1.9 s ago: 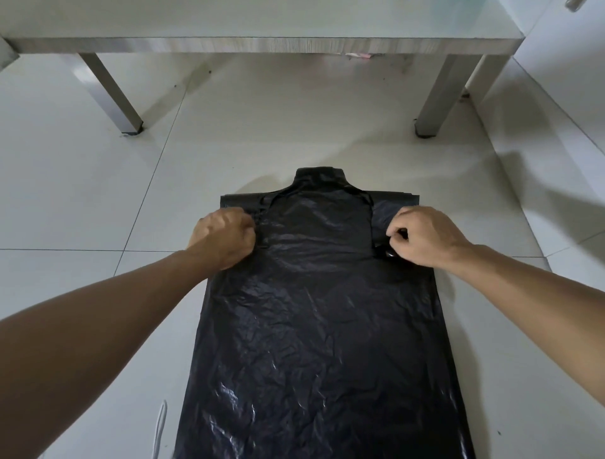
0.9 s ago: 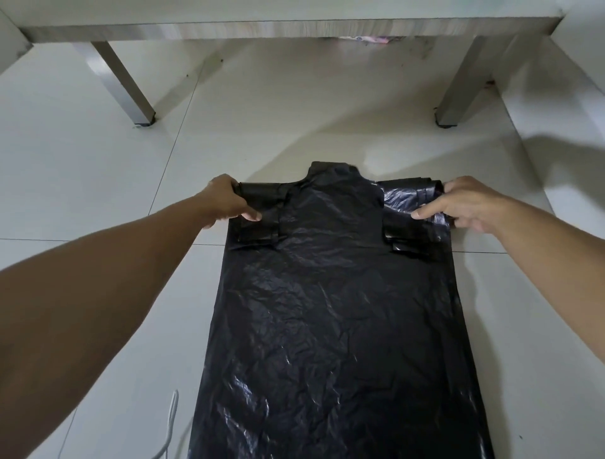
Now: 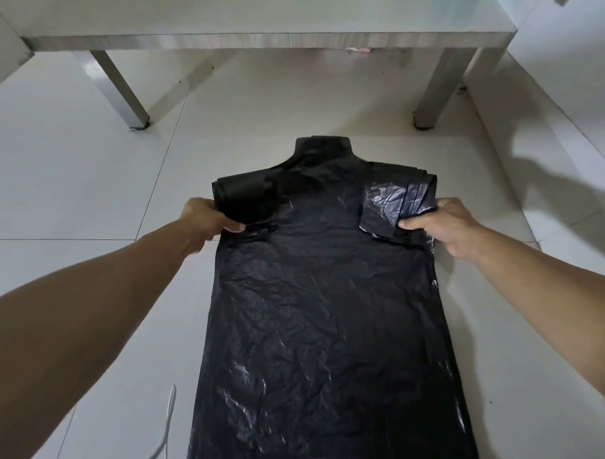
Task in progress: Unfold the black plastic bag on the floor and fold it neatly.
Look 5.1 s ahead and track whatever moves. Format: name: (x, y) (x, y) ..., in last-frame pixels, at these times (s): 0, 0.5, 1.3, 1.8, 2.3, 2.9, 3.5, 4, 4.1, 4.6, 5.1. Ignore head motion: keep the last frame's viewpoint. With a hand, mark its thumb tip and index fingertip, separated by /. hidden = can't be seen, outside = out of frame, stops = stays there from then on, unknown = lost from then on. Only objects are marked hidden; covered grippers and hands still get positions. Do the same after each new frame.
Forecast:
black plastic bag: (327, 308) (325, 314) (325, 318) (324, 317) (324, 315) (328, 322) (333, 346) (331, 354) (331, 354) (332, 357) (334, 358)
left hand: (246, 231)/(232, 219) (240, 235)/(242, 224) (243, 232)/(245, 220) (244, 232)/(246, 219) (238, 236)/(241, 220) (236, 223)/(247, 216) (231, 253)/(239, 225) (229, 262)/(232, 233) (229, 263)/(235, 236) (224, 270)/(227, 240) (290, 299)/(269, 249)
right hand: (396, 230)/(402, 213) (410, 229)/(410, 218) (389, 223)/(394, 216) (383, 211)/(397, 209) (394, 224)/(398, 216) (414, 214)/(414, 215) (419, 255)/(422, 222) (413, 268)/(421, 239) (415, 272)/(421, 244) (423, 285)/(423, 260) (373, 295)/(388, 254)

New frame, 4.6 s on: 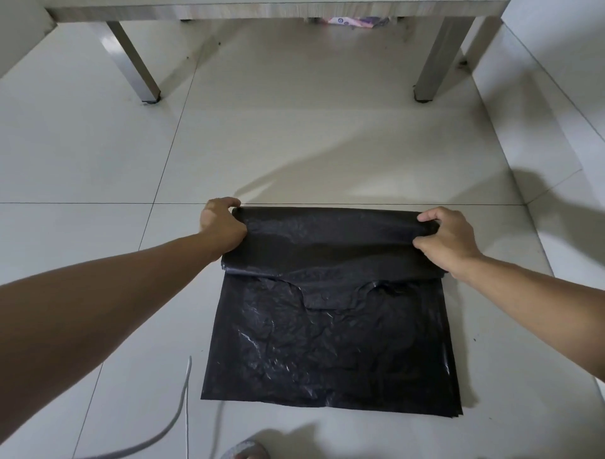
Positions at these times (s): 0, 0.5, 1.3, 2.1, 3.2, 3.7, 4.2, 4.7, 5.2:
black plastic bag: (334, 305) (336, 304) (336, 297) (337, 297) (343, 257) (340, 239) stops
left hand: (236, 228)/(238, 202) (297, 251)/(276, 210) (297, 245)/(273, 208) (257, 393)/(281, 298) (262, 253)/(265, 254) (252, 243)/(248, 236) (246, 216)/(249, 230) (251, 216)/(247, 236) (264, 223)/(243, 225)
right hand: (417, 242)/(418, 220) (371, 249)/(386, 215) (370, 242)/(385, 213) (419, 398)/(401, 350) (410, 244)/(407, 233) (412, 240)/(413, 209) (424, 193)/(423, 214) (427, 194)/(431, 214) (430, 205)/(427, 211)

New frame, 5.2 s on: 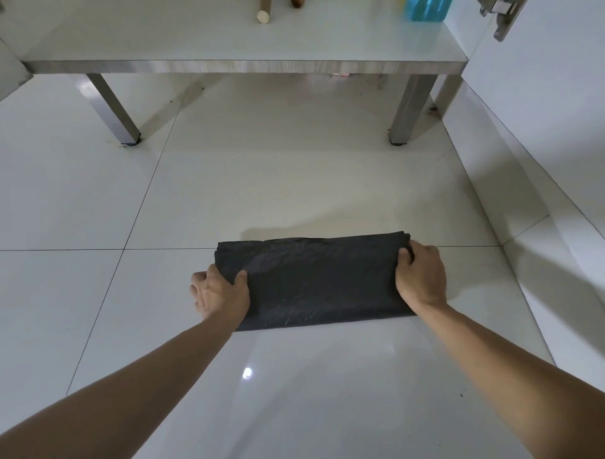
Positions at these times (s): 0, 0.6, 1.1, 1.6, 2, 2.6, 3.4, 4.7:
black plastic bag: (320, 281) (318, 282) (320, 293) (322, 293) (320, 290) (321, 292) (319, 292) (324, 289)
left hand: (239, 270)/(218, 271) (278, 251)/(270, 230) (276, 257)/(257, 260) (270, 251)/(253, 261) (292, 279)/(289, 256) (288, 295)/(267, 260) (274, 302)/(259, 261) (253, 288)/(248, 269)
right hand: (408, 248)/(406, 254) (364, 245)/(367, 233) (359, 246)/(382, 252) (361, 233)/(386, 244) (336, 261)/(337, 248) (353, 288)/(363, 255) (349, 291)/(357, 253) (386, 271)/(383, 247)

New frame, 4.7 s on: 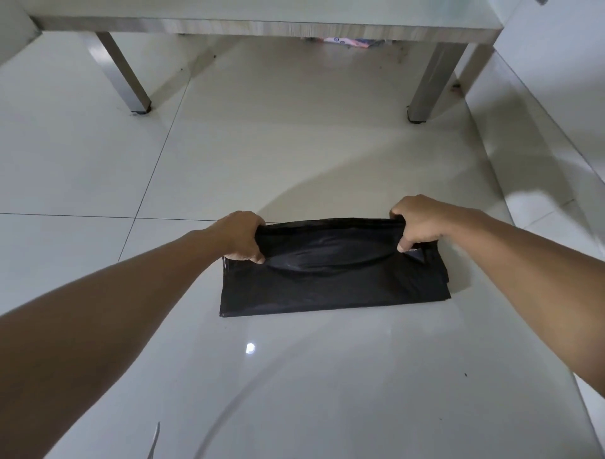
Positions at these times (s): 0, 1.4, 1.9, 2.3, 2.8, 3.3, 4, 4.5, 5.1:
black plastic bag: (334, 266) (329, 236) (330, 236) (328, 238) (327, 243) (325, 247) (326, 247) (327, 254) (320, 245)
left hand: (263, 262)/(258, 243) (253, 270)/(258, 254) (242, 251)/(252, 253) (265, 255)/(272, 248) (236, 272)/(247, 268) (278, 257)/(278, 245) (289, 259)/(262, 225) (270, 244)/(262, 223) (242, 243)/(244, 233)
right hand: (398, 251)/(395, 227) (410, 263)/(405, 258) (413, 253)/(414, 259) (413, 257)/(409, 255) (412, 259)/(408, 257) (396, 240)/(387, 230) (382, 230)/(398, 202) (390, 226)/(393, 210) (383, 195)/(384, 199)

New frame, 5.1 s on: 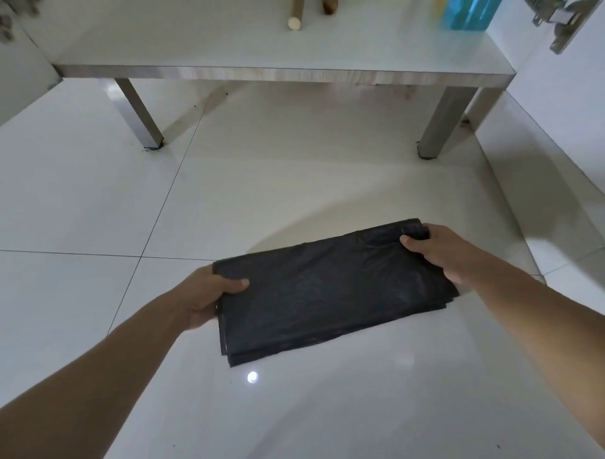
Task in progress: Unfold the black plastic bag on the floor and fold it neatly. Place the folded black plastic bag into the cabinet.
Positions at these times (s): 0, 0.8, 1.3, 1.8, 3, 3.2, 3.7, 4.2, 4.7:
black plastic bag: (331, 289) (188, 57) (182, 18) (179, 12) (153, 4) outside outside outside outside
left hand: (250, 287)/(252, 275) (56, 55)/(52, 51) (78, 36)/(65, 38) (101, 32)/(89, 35) (119, 10)/(85, 7) outside (158, 6)/(116, 1) (175, 34)/(143, 14) (208, 60)/(188, 47)
right hand: (397, 237)/(397, 239) outside outside outside outside outside outside (194, 17)/(210, 3) (229, 54)/(244, 33)

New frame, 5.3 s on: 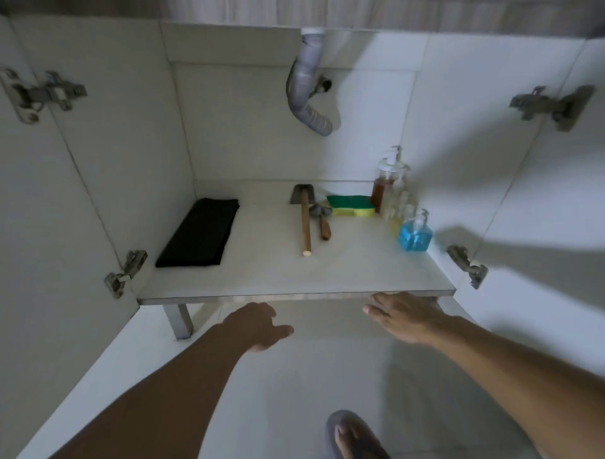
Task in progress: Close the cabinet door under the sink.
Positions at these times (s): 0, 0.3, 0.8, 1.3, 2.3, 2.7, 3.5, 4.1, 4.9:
wood-grain cabinet door with white inner face: (553, 237) (553, 237) (553, 237) outside (594, 231) (505, 211) (497, 157) (481, 150) (437, 144)
left hand: (293, 328)/(272, 311) (337, 317)/(316, 290) (591, 236)/(577, 200) outside outside outside/(506, 0) (399, 41)/outside (377, 115)/(390, 16) outside
right hand: (363, 305)/(374, 307) (419, 301)/(437, 307) outside unknown

